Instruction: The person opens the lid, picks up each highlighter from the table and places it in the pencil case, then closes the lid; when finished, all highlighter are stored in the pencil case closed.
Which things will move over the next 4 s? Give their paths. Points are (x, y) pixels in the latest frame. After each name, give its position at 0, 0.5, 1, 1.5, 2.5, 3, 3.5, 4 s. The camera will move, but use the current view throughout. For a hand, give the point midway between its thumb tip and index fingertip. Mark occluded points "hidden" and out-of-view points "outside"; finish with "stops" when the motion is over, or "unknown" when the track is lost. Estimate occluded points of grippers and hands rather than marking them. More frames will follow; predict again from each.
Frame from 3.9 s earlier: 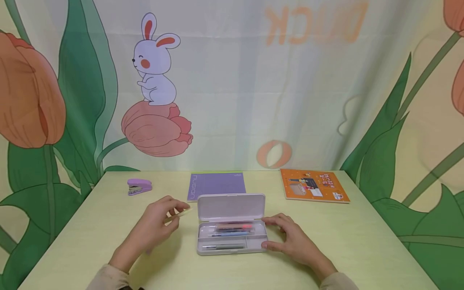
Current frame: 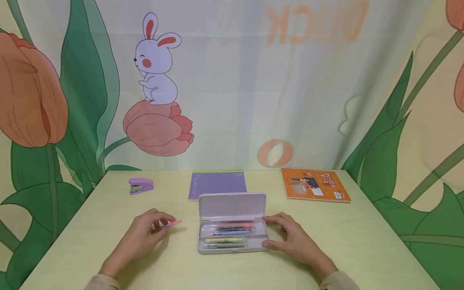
pink and purple highlighter: (165, 226) (192, 223) (224, 234) (224, 242) (224, 242) (224, 242) (224, 242) hidden
left hand: (177, 218) (202, 218) (227, 226) (220, 222) (204, 220) (206, 221) (207, 227) (210, 222)

